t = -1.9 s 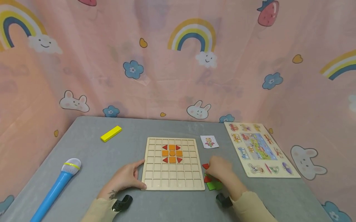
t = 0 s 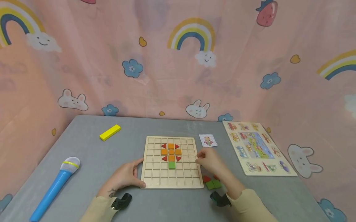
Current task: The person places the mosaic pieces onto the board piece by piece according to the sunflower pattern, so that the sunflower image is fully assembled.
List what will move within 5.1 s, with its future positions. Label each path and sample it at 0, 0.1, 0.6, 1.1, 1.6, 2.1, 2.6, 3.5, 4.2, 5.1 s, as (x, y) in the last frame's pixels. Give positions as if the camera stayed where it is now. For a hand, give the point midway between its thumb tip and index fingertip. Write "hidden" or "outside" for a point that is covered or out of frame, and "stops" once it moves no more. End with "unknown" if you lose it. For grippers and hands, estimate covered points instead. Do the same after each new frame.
green square tile: (217, 184) (217, 184) (216, 185) (189, 170) (173, 172) stops
green square tile: (210, 185) (210, 185) (210, 185) (210, 185) (210, 185) (210, 185) (210, 184) (175, 181) stops
red quarter-circle tile: (213, 160) (213, 160) (213, 160) (213, 160) (213, 160) (213, 160) (213, 160) (213, 160) (213, 160) (203, 153)
right hand: (201, 160) (209, 168) (222, 188) (194, 167) (179, 169) (195, 164) (216, 187) (181, 177) (193, 167) (206, 155)

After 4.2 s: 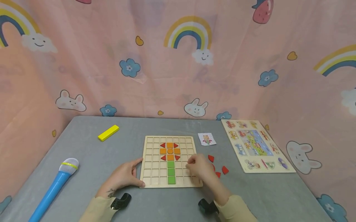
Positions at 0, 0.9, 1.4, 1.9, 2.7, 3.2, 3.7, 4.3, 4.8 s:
red quarter-circle tile: (211, 158) (202, 151) (179, 163) stops
red quarter-circle tile: (203, 163) (203, 163) (203, 163) (203, 163) (202, 162) (197, 156) (184, 164) stops
right hand: (192, 166) (205, 153) (184, 161) (183, 163) (207, 164) (203, 158) (190, 163) (190, 163) (209, 176)

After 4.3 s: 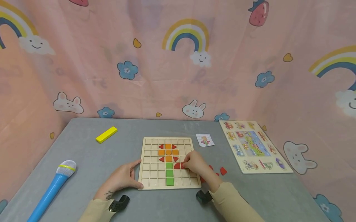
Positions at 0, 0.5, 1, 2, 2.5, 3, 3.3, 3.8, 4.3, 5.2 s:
red quarter-circle tile: (202, 179) (203, 178) (200, 173) (177, 174) stops
red quarter-circle tile: (211, 167) (211, 167) (211, 167) (211, 167) (211, 167) (211, 167) (211, 167) (209, 169) (206, 166) (161, 166)
right hand: (189, 164) (207, 177) (207, 172) (181, 171) (181, 171) (183, 172) (188, 165) (216, 168) (211, 165) (166, 164)

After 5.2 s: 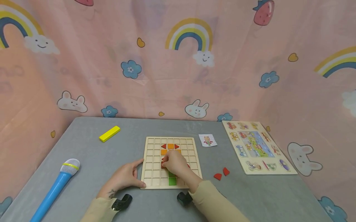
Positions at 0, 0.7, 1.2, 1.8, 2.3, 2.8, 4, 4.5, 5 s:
red quarter-circle tile: hidden hidden hidden (214, 163) (160, 162) (156, 166) stops
red quarter-circle tile: (217, 176) (217, 176) (217, 176) (217, 176) (217, 176) (217, 176) (217, 176) (216, 176) (175, 165)
right hand: (169, 164) (172, 162) (227, 166) (218, 163) (167, 159) (162, 164) (218, 167) (221, 176) (181, 166)

